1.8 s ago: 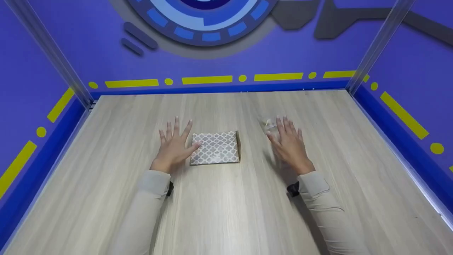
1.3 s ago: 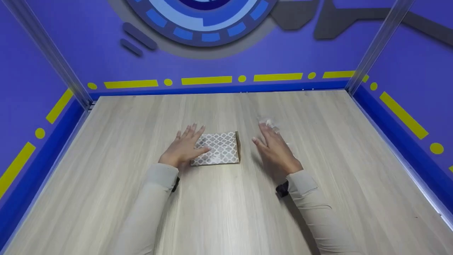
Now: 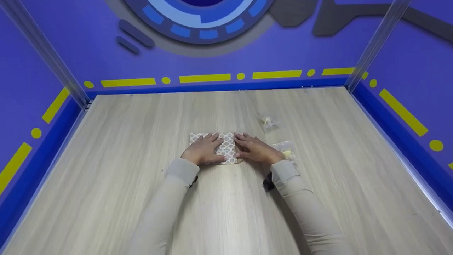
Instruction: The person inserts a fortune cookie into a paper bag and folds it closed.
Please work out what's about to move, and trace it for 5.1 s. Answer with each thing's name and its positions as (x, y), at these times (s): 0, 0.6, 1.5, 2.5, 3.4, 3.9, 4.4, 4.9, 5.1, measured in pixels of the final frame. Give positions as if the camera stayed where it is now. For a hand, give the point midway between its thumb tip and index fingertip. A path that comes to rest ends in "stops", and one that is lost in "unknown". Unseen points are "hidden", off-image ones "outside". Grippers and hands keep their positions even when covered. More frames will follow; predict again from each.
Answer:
left hand: (228, 151) (230, 156) (231, 157) (231, 157) stops

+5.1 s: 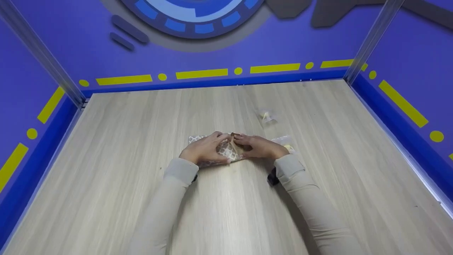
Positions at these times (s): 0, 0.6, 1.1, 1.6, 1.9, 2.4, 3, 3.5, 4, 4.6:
right hand: (241, 150) (240, 151) (240, 151) (243, 147) (247, 141) (261, 128) (278, 116) (280, 120) (277, 119) (276, 120)

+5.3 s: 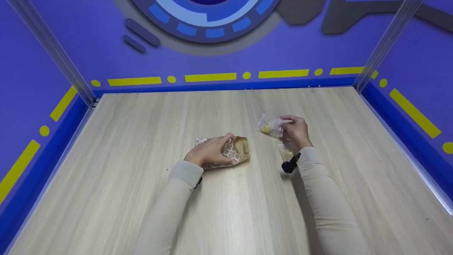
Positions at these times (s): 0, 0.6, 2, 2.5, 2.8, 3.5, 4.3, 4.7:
fortune cookie in clear wrapper: (270, 126) (266, 128) (255, 143) (252, 147) (249, 149) (244, 150) (241, 149) hidden
right hand: (283, 125) (280, 126) (267, 137) (261, 140) (258, 142) (252, 146) (243, 148) (241, 149)

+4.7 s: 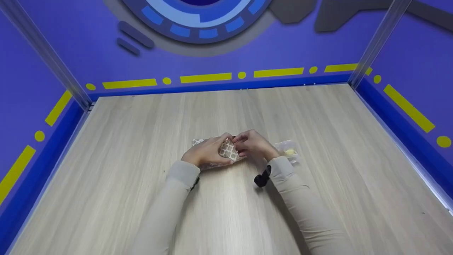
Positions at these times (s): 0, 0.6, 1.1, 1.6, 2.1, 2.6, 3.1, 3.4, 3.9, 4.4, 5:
right hand: (237, 149) (244, 133) (240, 132) (235, 130) (237, 132) (242, 131) (253, 131) (262, 132) (278, 134) (288, 138) (293, 147)

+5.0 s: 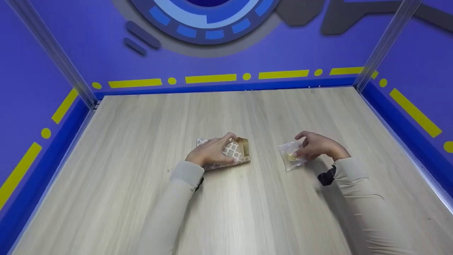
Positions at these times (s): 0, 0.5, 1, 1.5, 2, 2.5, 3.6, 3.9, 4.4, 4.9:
fortune cookie in clear wrapper: (292, 155) (287, 154) (284, 151) (280, 147) (279, 140) (273, 136) (259, 139) (256, 142) (253, 144) (250, 146)
right hand: (297, 149) (294, 151) (291, 148) (289, 143) (289, 136) (284, 134) (271, 135) (267, 137) (265, 139) (262, 140)

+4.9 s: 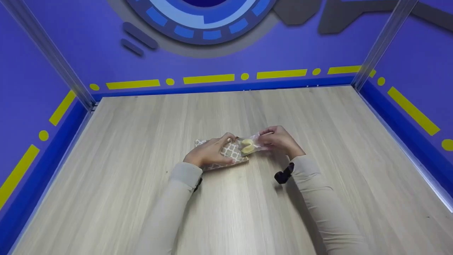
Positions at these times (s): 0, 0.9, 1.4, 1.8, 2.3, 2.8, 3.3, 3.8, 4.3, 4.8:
fortune cookie in clear wrapper: (248, 146) (244, 147) (241, 147) (241, 148) (240, 147) (239, 146) (238, 146) hidden hidden hidden
right hand: (260, 140) (256, 143) (250, 143) (247, 144) (246, 144) (243, 146) (241, 147) (241, 145) (248, 140) (248, 134)

